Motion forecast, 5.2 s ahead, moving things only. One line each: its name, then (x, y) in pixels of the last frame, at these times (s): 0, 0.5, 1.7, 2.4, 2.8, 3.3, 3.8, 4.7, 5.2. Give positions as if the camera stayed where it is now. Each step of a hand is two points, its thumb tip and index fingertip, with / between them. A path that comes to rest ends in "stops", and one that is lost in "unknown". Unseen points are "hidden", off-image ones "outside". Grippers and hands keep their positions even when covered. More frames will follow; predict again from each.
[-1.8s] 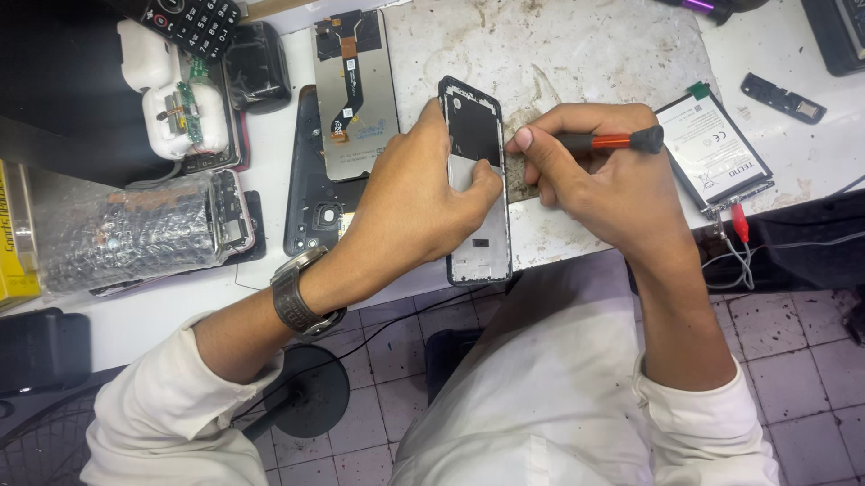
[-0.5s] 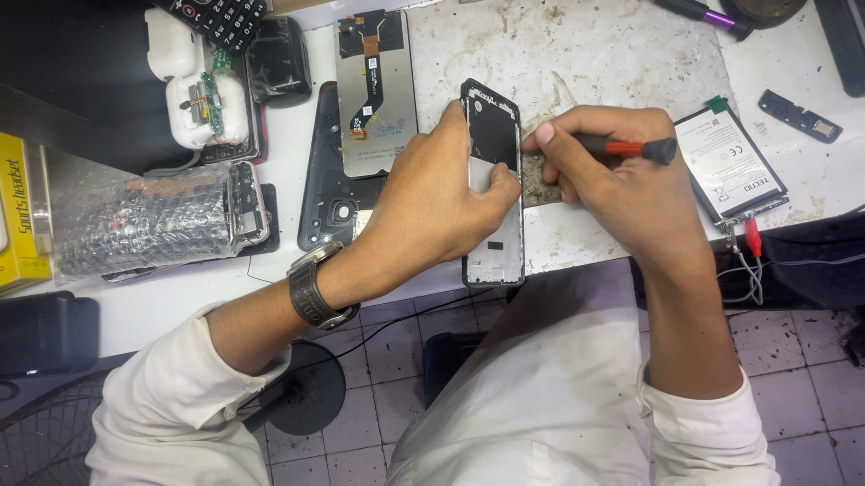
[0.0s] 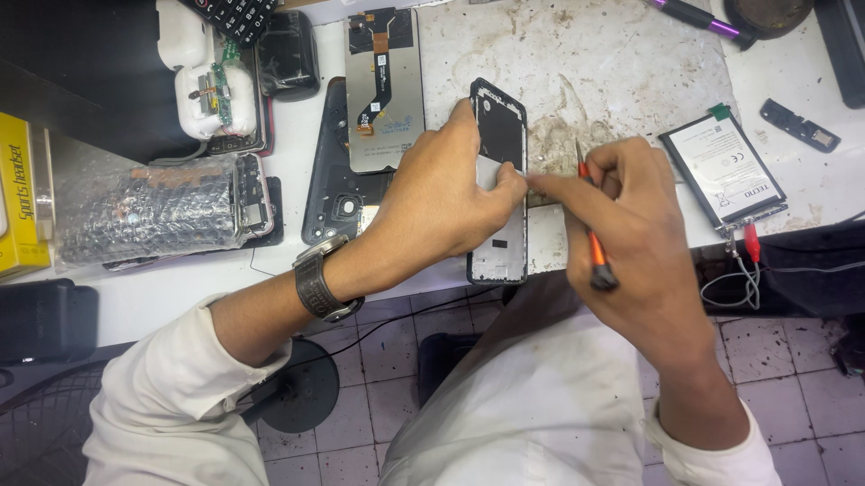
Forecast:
black and silver phone frame: (497, 178) (498, 181) (495, 182) (481, 180) (477, 181) (483, 182) (477, 183) stops
orange and black precision screwdriver: (589, 223) (566, 198) (552, 308) (596, 294) (601, 273) (595, 276) (596, 266) (593, 260) (590, 261)
left hand: (517, 177)/(479, 154) (510, 175)/(481, 152) (511, 179)/(473, 153) (493, 178)/(454, 151) (489, 183)/(453, 154) (491, 182)/(455, 153) (488, 183)/(450, 147) (481, 184)/(447, 149) (473, 183)/(439, 140)
right hand: (572, 205)/(533, 173) (564, 215)/(524, 148) (560, 310)/(528, 239) (532, 286)/(531, 250) (540, 274)/(537, 276) (529, 258)/(529, 252) (527, 262)/(527, 253) (522, 265)/(518, 253) (513, 267)/(508, 259)

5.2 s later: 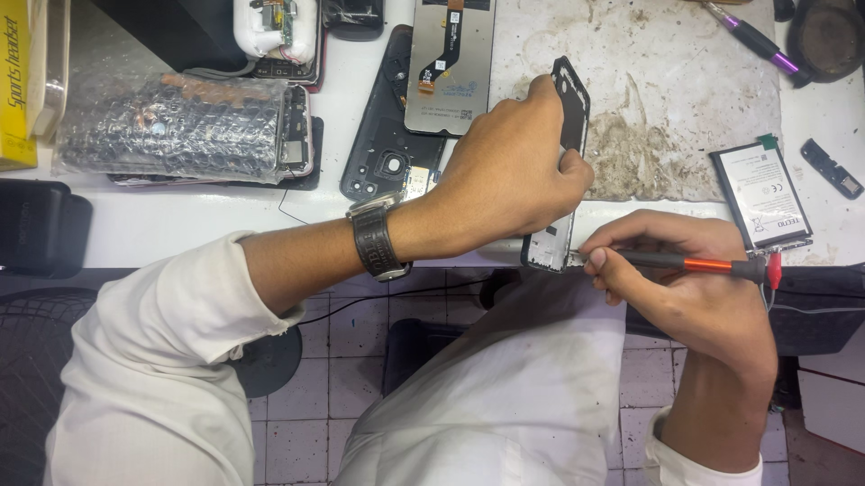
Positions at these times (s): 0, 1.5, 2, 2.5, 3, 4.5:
orange and black precision screwdriver: (669, 262) (667, 236) (669, 246) (673, 246) (676, 248) (667, 267)
right hand: (582, 255)/(577, 247) (593, 225)/(586, 215) (607, 235)/(598, 230) (616, 234)/(607, 224) (611, 241)/(601, 231) (590, 266)/(584, 256)

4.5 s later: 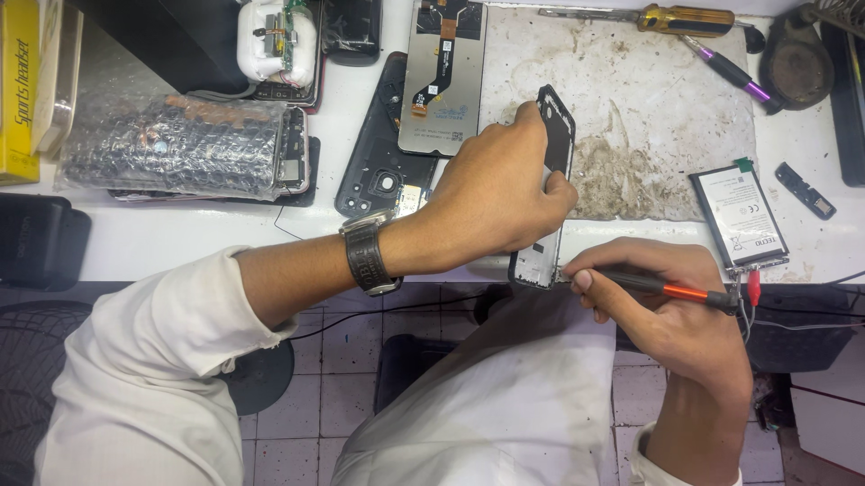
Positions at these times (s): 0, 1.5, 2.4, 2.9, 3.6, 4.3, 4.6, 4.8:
orange and black precision screwdriver: (650, 286) (624, 382) (653, 283) (658, 270) (706, 335) (672, 269) (656, 231) (657, 242)
left hand: (558, 186)/(523, 143) (556, 186)/(518, 140) (552, 181)/(520, 141) (549, 182)/(519, 129) (568, 181)/(531, 144) (562, 178)/(522, 139) (551, 180)/(522, 128) (549, 178)/(519, 125)
right hand: (577, 284)/(572, 274) (622, 316)/(596, 337) (582, 269)/(587, 256) (587, 263)/(587, 265) (770, 294)/(651, 279) (628, 271)/(617, 255) (602, 222)/(593, 222) (607, 215)/(591, 225)

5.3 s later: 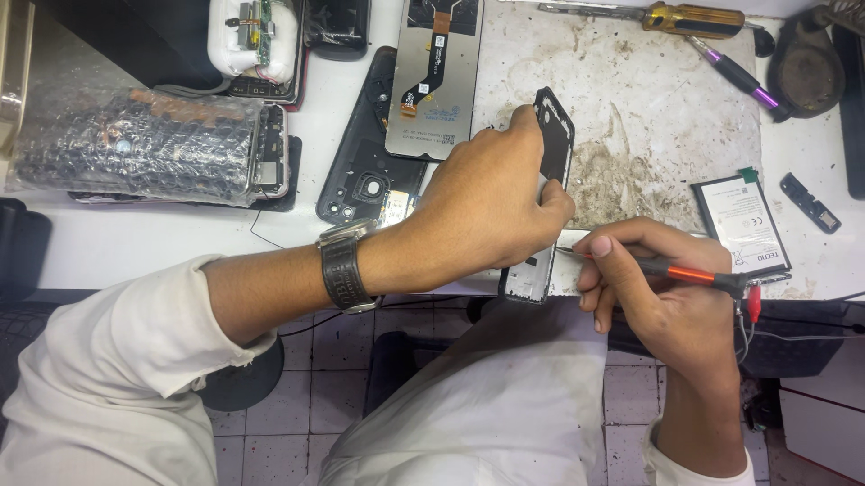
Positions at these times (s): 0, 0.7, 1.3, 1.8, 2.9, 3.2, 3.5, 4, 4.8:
black and silver phone frame: (543, 192) (525, 202) (571, 199) (615, 197) (544, 181) (550, 179) (587, 151) (624, 97) (615, 100)
orange and black precision screwdriver: (651, 267) (646, 265) (687, 282) (724, 299) (640, 262) (649, 260) (678, 252) (676, 244) (659, 244)
left hand: (545, 197)/(515, 139) (570, 192)/(549, 145) unknown
right hand: (597, 238)/(581, 249) (606, 267)/(601, 273) unknown

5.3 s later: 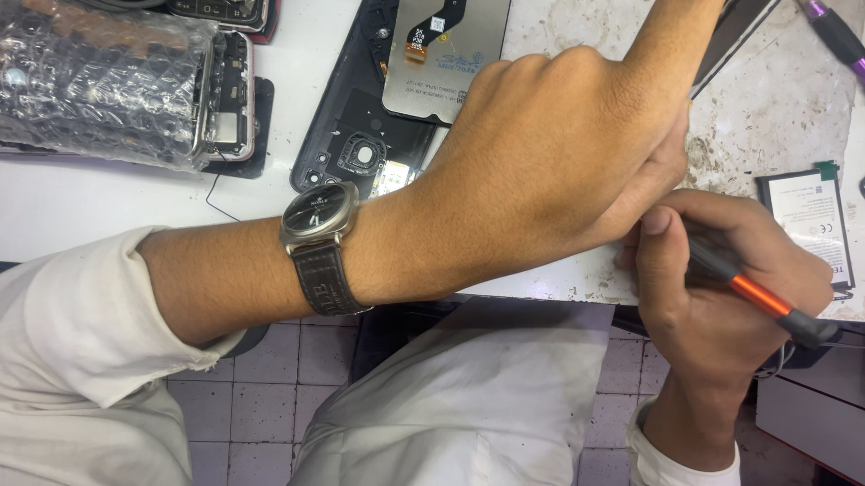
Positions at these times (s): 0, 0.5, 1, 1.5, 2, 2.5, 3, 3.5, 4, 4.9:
black and silver phone frame: (720, 51) (707, 55) (711, 53) (703, 52) (710, 35) (716, 31) (735, 26) (710, 37) hidden hidden
orange and black precision screwdriver: (722, 270) (715, 267) (699, 268) (730, 270) (630, 260) (719, 260) (720, 233) (719, 224) (728, 231) (714, 234)
left hand: (632, 135)/outside (629, 131)/outside (631, 130)/outside (642, 123)/outside (639, 124)/outside (633, 137)/outside (631, 135)/outside (631, 124)/(678, 10) (634, 109)/(666, 21) (639, 116)/(663, 46)
right hand: (655, 201)/(663, 207) (646, 198)/(651, 202) (633, 208)/(634, 214) (668, 189)/(664, 197) (609, 202)/(640, 198) (638, 211)/(655, 198) (650, 185)/(650, 189) (636, 185)/(643, 193) (651, 189)/(657, 186) (635, 189)/(643, 183)

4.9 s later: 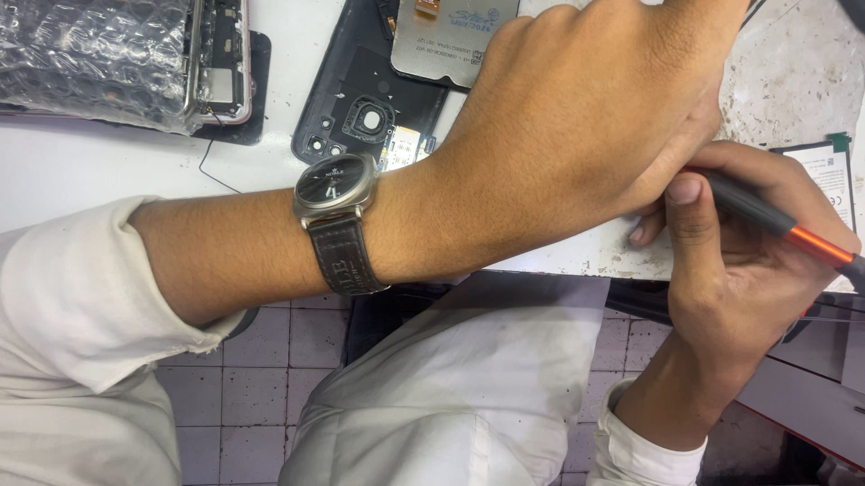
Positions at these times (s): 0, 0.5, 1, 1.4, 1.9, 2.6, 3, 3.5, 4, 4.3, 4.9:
black and silver phone frame: hidden hidden hidden hidden hidden (763, 40) (768, 33) (763, 32) (750, 20) (786, 10) outside
orange and black precision screwdriver: (762, 216) (749, 230) (754, 216) (760, 221) (779, 217) (761, 209) (756, 208) (736, 232) (714, 233) (743, 222) (754, 219)
left hand: (691, 84)/(731, 1) (694, 79)/(724, 2) (693, 83)/(726, 24) (711, 77)/(681, 87) (723, 81)/(674, 98) (732, 65)/(711, 68) (727, 65)/(715, 49) (740, 62)/(725, 31) (723, 61)/(731, 18) (690, 78)/outside (661, 116)/outside
right hand: (677, 166)/(683, 160) (668, 167)/(673, 174) (666, 169)/(675, 166) (667, 172)/(673, 169) (678, 164)/(679, 162) (664, 180)/(665, 171) (650, 183)/(649, 185) (638, 212)/(632, 210) (617, 207)/(608, 202) (658, 195)/(648, 188) (648, 181)/(646, 185)

